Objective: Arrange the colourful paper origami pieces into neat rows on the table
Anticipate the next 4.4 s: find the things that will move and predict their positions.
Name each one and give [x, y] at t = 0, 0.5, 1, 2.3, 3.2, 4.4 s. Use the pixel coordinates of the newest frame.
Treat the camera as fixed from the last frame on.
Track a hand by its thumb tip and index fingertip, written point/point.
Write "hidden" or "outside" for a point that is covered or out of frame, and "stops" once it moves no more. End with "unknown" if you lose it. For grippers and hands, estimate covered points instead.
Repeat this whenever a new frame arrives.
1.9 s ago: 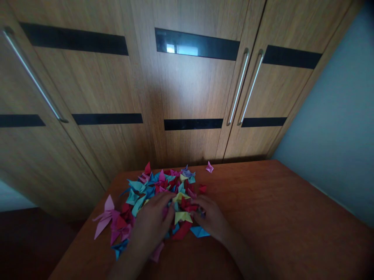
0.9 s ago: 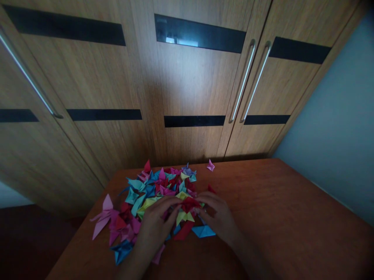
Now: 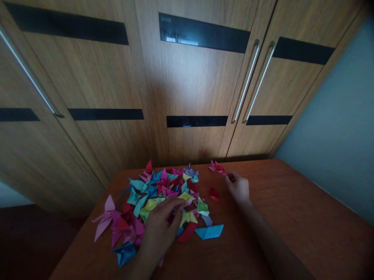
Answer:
left hand: [181, 208]/[187, 205] [187, 216]/[196, 211] [185, 213]/[193, 210] [184, 213]/[192, 210] [185, 212]/[193, 208] [156, 196]/[158, 188]
right hand: [224, 174]/[225, 177] [222, 170]/[225, 172] [222, 171]/[224, 175] [222, 170]/[224, 167] [220, 172]/[218, 173] [227, 178]/[226, 176]

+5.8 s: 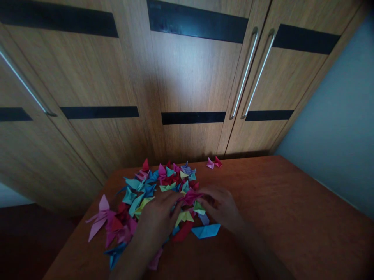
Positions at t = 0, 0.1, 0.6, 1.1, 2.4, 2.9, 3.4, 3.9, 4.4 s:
magenta origami butterfly: [190, 198] [190, 200] [226, 161] stops
left hand: [180, 202]/[184, 199] [181, 203]/[186, 198] [176, 209]/[183, 202] stops
right hand: [198, 202]/[194, 194] [200, 201]/[195, 197] [231, 164]/[231, 165] [227, 167]/[230, 168] [225, 164]/[230, 163] [230, 165]/[229, 159] [229, 167]/[227, 164] [233, 163]/[229, 157] [228, 165]/[225, 159]

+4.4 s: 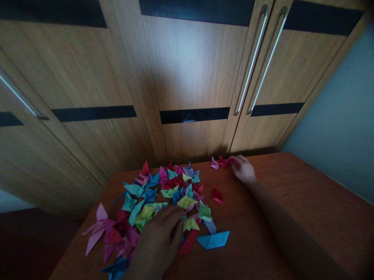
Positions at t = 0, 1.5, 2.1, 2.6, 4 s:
yellow origami butterfly: [186, 203] [186, 203] [186, 203] [186, 203] [191, 209]
left hand: [181, 221]/[190, 215] [180, 221]/[189, 216] [179, 222]/[188, 216] [162, 209]/[167, 201] [186, 216]/[191, 206]
right hand: [234, 165]/[230, 158] [234, 166]/[234, 164] [235, 166]/[235, 163] [235, 180]/[233, 177] [227, 193]/[221, 189]

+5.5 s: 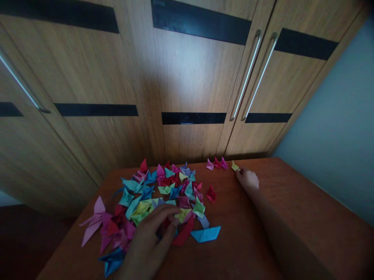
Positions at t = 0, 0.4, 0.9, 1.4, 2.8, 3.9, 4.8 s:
yellow origami butterfly: [183, 215] [183, 215] [183, 215] [183, 215] [180, 205] [245, 167] [240, 162]
left hand: [179, 219]/[184, 214] [175, 218]/[180, 212] [177, 219]/[182, 215] [176, 219]/[180, 214] [167, 211]/[170, 206] [174, 223]/[182, 212] [173, 221]/[179, 211]
right hand: [238, 170]/[239, 171] [234, 167]/[236, 168] [234, 168]/[237, 169] [235, 169]/[237, 170] [206, 205]/[202, 200] [249, 170]/[250, 171] [242, 166]/[244, 167]

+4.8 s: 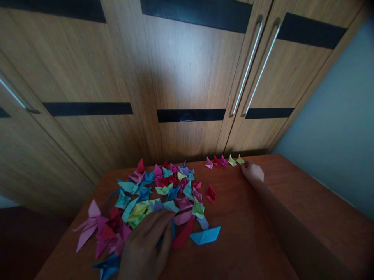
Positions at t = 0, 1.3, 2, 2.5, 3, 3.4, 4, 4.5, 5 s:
red origami butterfly: [210, 194] [210, 194] [210, 194] [211, 199] [190, 208] [174, 217] [174, 218] [178, 215] [253, 163]
flat light blue folded paper: [205, 236] [205, 236] [205, 236] [205, 236] [205, 243] [205, 252] [207, 246] stops
left hand: [169, 227]/[175, 216] [170, 225]/[177, 215] [169, 225]/[176, 215] [165, 218]/[169, 205] [177, 222]/[185, 207] [175, 221]/[176, 203] [171, 225]/[174, 220] [167, 218]/[172, 206] [171, 225]/[178, 214]
right hand: [242, 164]/[244, 165] [241, 165]/[246, 167] [243, 166]/[247, 167] [215, 189]/[214, 184] [194, 206]/[189, 200] [179, 207]/[175, 200] [183, 216]/[179, 200] [194, 209]/[190, 210] [258, 166]/[259, 167]

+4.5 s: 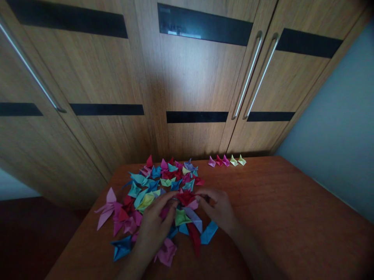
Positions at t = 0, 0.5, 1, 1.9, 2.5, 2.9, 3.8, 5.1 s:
red origami butterfly: [186, 198] [254, 163] [249, 160] stops
light green origami butterfly: [182, 218] [182, 218] [182, 218] [182, 218] [183, 213] [187, 202] [195, 206] [257, 159]
left hand: [175, 203]/[179, 194] [178, 208]/[184, 201] [178, 210]/[183, 200] [178, 226]/[188, 205] [175, 204]/[185, 199] [179, 202]/[185, 201] [186, 209]/[193, 202] unknown
right hand: [198, 197]/[195, 198] [259, 165]/[260, 167] [254, 164]/[255, 165] [258, 172]/[259, 170] [251, 179]/[250, 175] [250, 178]/[249, 175] [204, 209]/[199, 206] [261, 162]/[262, 163]

